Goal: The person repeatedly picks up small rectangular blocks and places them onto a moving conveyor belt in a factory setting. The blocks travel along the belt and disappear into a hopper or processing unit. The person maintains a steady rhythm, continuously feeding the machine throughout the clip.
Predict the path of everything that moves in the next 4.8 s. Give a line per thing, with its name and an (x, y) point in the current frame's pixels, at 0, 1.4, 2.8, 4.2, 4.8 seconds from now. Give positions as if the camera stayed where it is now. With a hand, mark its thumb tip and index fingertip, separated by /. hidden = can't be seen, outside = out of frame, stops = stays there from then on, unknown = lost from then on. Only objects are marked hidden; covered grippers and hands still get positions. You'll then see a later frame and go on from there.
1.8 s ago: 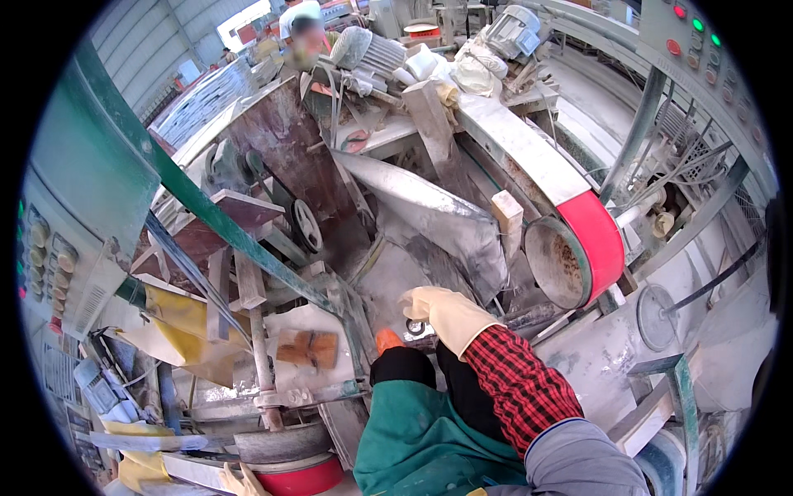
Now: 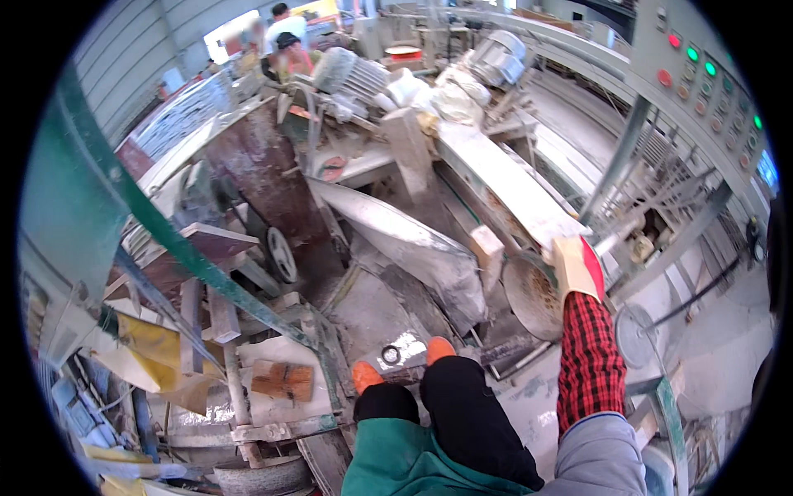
small white rectangular block: hidden (229, 488) (563, 245) hidden hidden
left hand: outside outside/(214, 483) (215, 487)/(202, 484) stops
right hand: (545, 249)/(555, 246) (308, 384)/(298, 367) (566, 256)/(574, 253) (397, 345)/(389, 331) (395, 344)/(386, 331)

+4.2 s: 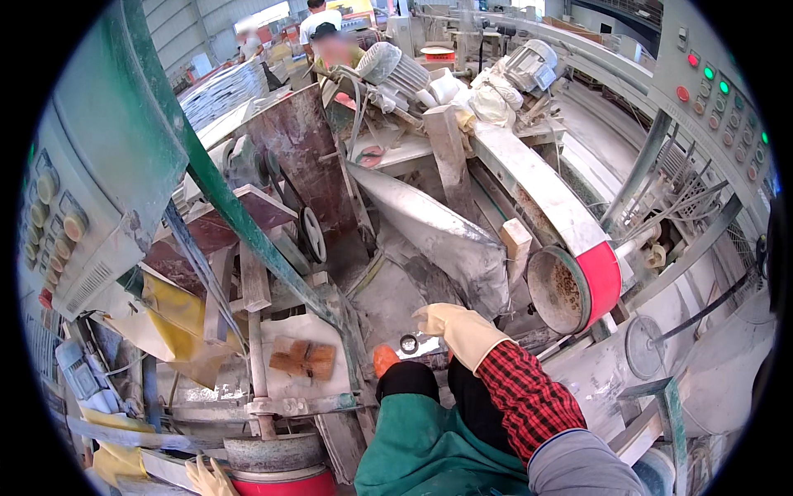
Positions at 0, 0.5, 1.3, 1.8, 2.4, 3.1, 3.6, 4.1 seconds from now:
left hand: (211, 461)/(197, 457) (213, 462)/(201, 459) (217, 464)/(204, 460) (224, 462)/(209, 458) (226, 461)/(212, 457) (229, 466)/(216, 461) (233, 464)/(223, 460) (237, 465)/(225, 460)

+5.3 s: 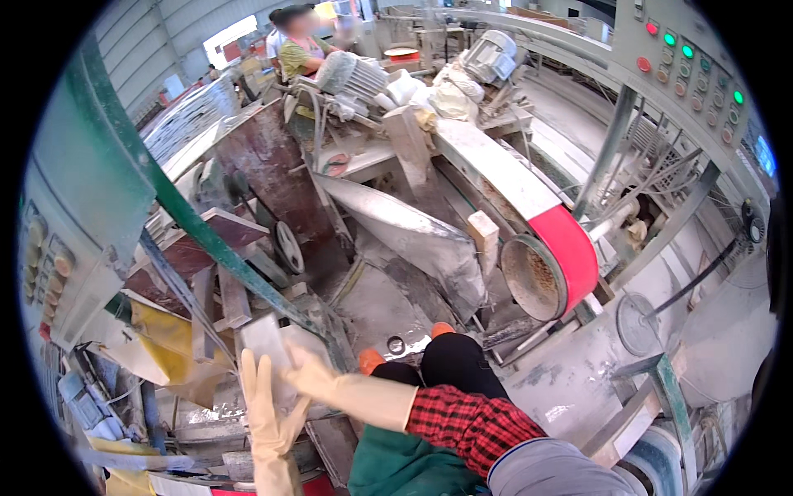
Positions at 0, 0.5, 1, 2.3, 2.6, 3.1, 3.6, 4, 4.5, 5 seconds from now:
small white rectangular block: (265, 341) (554, 219) (544, 213) hidden hidden hidden hidden hidden hidden hidden
small white rectangular block: hidden hidden hidden (505, 233) (563, 232) (569, 234) (562, 232) (557, 228) stops
left hand: (296, 403)/(262, 363) (217, 485)/(196, 484) (218, 481)/(200, 479) (217, 457)/(195, 446) (219, 479)/(201, 477) (221, 482)/(204, 480) (225, 481)/(208, 479) (226, 484)/(213, 482) (228, 482)/(215, 479) (233, 484)/(222, 482)
right hand: (286, 365)/(283, 333) (545, 228)/(559, 210) (541, 231)/(542, 228) (499, 247)/(511, 222) (562, 242)/(574, 230) (560, 261)/(560, 248) (580, 242)/(585, 231) (563, 248)/(570, 232) (546, 265)/(555, 244) (545, 269)/(553, 243)

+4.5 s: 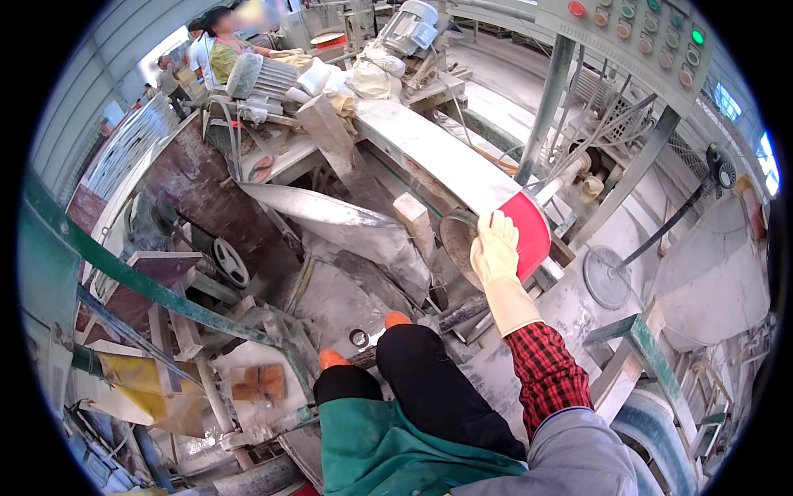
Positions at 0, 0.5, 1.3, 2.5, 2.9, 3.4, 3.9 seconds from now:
small white rectangular block: (493, 196) (493, 196) (487, 196) (480, 187) (482, 186) (482, 186) hidden
right hand: (484, 240)/(490, 216) (482, 245)/(486, 217) (488, 217)/(489, 177) (490, 190)/(499, 165) (488, 216)/(494, 198) (387, 265)/(383, 252) (349, 290)/(342, 276)

